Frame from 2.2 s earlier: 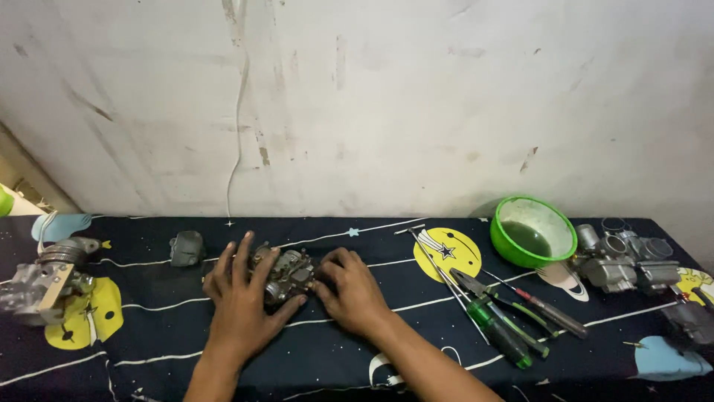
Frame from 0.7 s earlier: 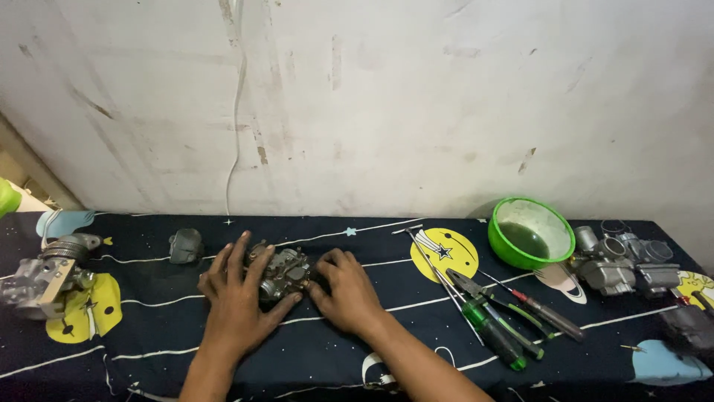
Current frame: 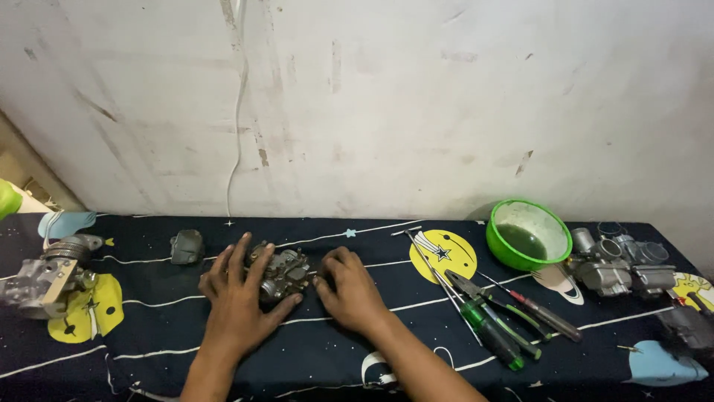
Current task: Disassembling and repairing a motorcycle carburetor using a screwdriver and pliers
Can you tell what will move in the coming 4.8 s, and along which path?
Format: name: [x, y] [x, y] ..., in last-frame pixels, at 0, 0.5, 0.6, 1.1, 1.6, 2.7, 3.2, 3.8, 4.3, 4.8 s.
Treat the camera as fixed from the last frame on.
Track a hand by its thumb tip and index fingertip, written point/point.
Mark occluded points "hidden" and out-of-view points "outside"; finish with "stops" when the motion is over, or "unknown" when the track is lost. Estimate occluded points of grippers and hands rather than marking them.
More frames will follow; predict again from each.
small dark metal carburetor body: [282, 274] [280, 276] [280, 275] [275, 281] [246, 291] [248, 280] [248, 280] [248, 280] [280, 281] [284, 276]
left hand: [298, 301]/[273, 249] [300, 297]/[290, 263] [303, 296]/[297, 270] [294, 306]/[293, 293] [231, 317]/[224, 317] [178, 289]/[182, 275] [179, 290]/[183, 279] [204, 282]/[200, 259] [298, 305]/[290, 261] [293, 308]/[296, 269]
right hand: [315, 280]/[320, 275] [313, 279]/[317, 281] [311, 281]/[316, 282] [296, 301]/[299, 299] [239, 307]/[238, 304] [198, 280]/[197, 263] [204, 281]/[198, 264] [223, 238]/[222, 227] [311, 259]/[313, 254] [313, 292]/[314, 280]

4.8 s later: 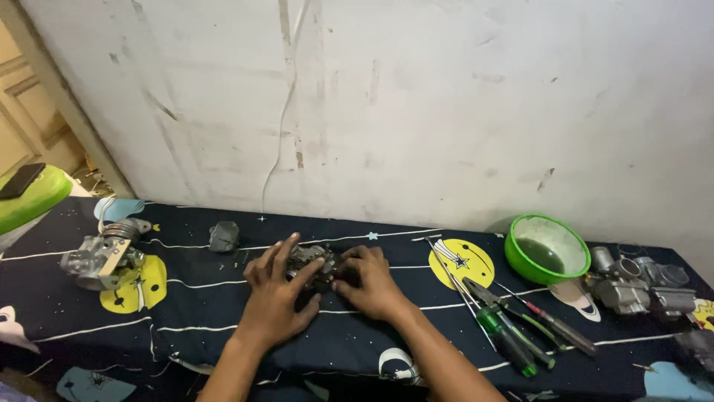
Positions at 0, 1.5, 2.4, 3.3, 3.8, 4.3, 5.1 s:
left hand: [317, 298]/[322, 262] [323, 301]/[328, 267] [328, 303]/[324, 270] stops
right hand: [334, 286]/[336, 275] [340, 287]/[344, 280] [342, 287]/[346, 285] [367, 282]/[371, 282] [405, 283]/[411, 278] [411, 283]/[424, 278] [413, 278]/[424, 277]

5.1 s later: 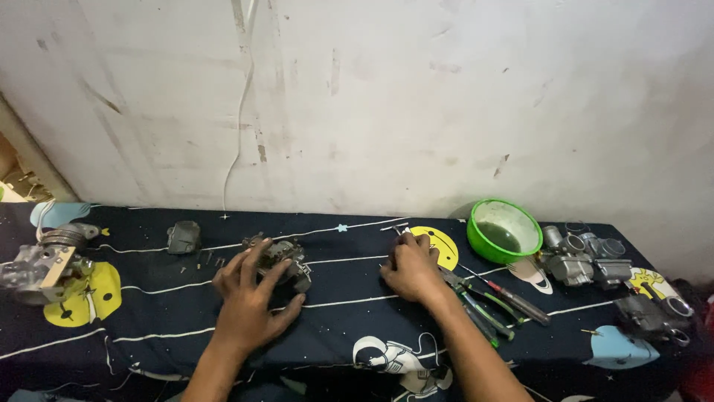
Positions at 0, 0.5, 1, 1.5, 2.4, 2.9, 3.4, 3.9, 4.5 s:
left hand: [302, 300]/[291, 263] [302, 299]/[292, 265] [305, 303]/[296, 268] [307, 309]/[301, 269] [307, 313]/[303, 272] [307, 312]/[303, 272] [304, 303]/[296, 265] [304, 305]/[298, 267] [308, 310]/[301, 271]
right hand: [384, 267]/[394, 265] [351, 267]/[357, 254] [316, 286]/[313, 273] [320, 286]/[317, 280] [323, 287]/[319, 286] [322, 287]/[321, 285] [357, 266]/[358, 264] [392, 270]/[399, 264] [390, 274]/[397, 266]

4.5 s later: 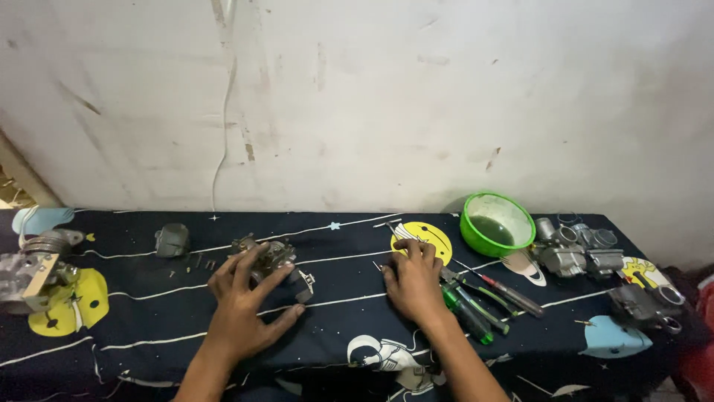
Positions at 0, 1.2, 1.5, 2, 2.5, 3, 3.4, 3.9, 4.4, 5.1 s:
black carburetor float with metal tab: [301, 286] [308, 293] [320, 287] [360, 267] stops
left hand: [301, 310]/[293, 271] [305, 318]/[300, 279] [321, 307]/[309, 275] [362, 282]/[341, 265] [372, 276]/[344, 262] [373, 279]/[345, 264] [330, 290]/[313, 238] [283, 295]/[253, 243] [316, 294]/[302, 250] [460, 321]/[454, 275]
right hand: [384, 270]/[391, 262] [320, 295]/[314, 280] [336, 283]/[326, 272] [372, 262]/[363, 256] [383, 267]/[367, 260] [388, 265]/[373, 255] [348, 269]/[342, 248] [293, 285]/[301, 267] [335, 280]/[344, 258] [488, 315]/[485, 301]

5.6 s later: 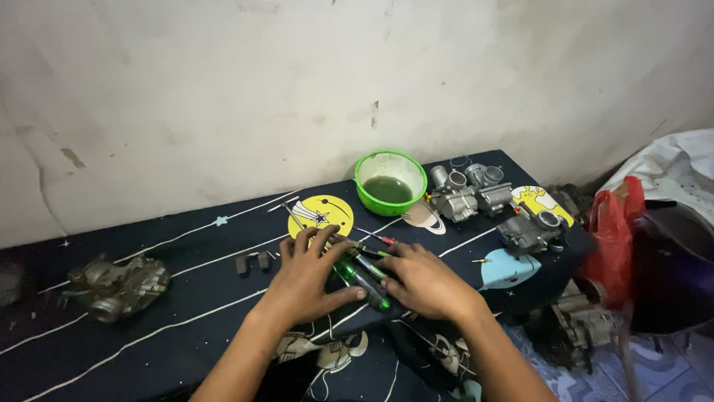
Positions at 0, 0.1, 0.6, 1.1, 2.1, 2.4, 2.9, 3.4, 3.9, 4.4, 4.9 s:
pliers with green and black handles: [369, 260] [370, 259] [375, 256] [366, 261] [265, 279] [218, 312] [195, 308] [183, 307] [164, 315] stops
left hand: [364, 297]/[351, 247] [361, 297]/[350, 249] [361, 298]/[346, 252] [318, 305]/[311, 264] [177, 318]/[141, 268] [168, 317]/[121, 264] [170, 312]/[121, 265] [163, 307]/[118, 267] stops
right hand: [383, 284]/[380, 268] [383, 284]/[378, 267] [385, 282]/[384, 265] [368, 271]/[394, 257] [296, 292]/[310, 278] [249, 318]/[261, 302] [232, 316]/[250, 300] [227, 313]/[247, 304] [216, 317]/[240, 315] [214, 316]/[238, 316] [220, 317]/[247, 317]

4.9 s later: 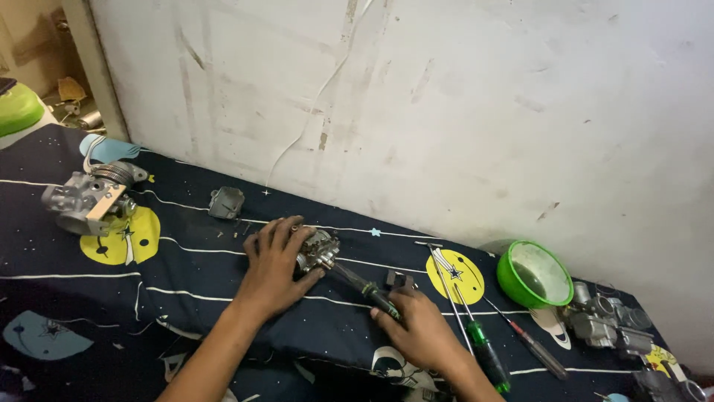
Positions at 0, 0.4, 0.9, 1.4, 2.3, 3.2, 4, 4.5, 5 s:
right hand: [373, 311]/[390, 324] [370, 323]/[386, 281] [366, 326]/[391, 285] [371, 322]/[385, 296] [377, 323]/[388, 289] [374, 312]/[390, 324] [369, 308]/[383, 321] [370, 319]/[386, 301] [375, 327]/[381, 306]

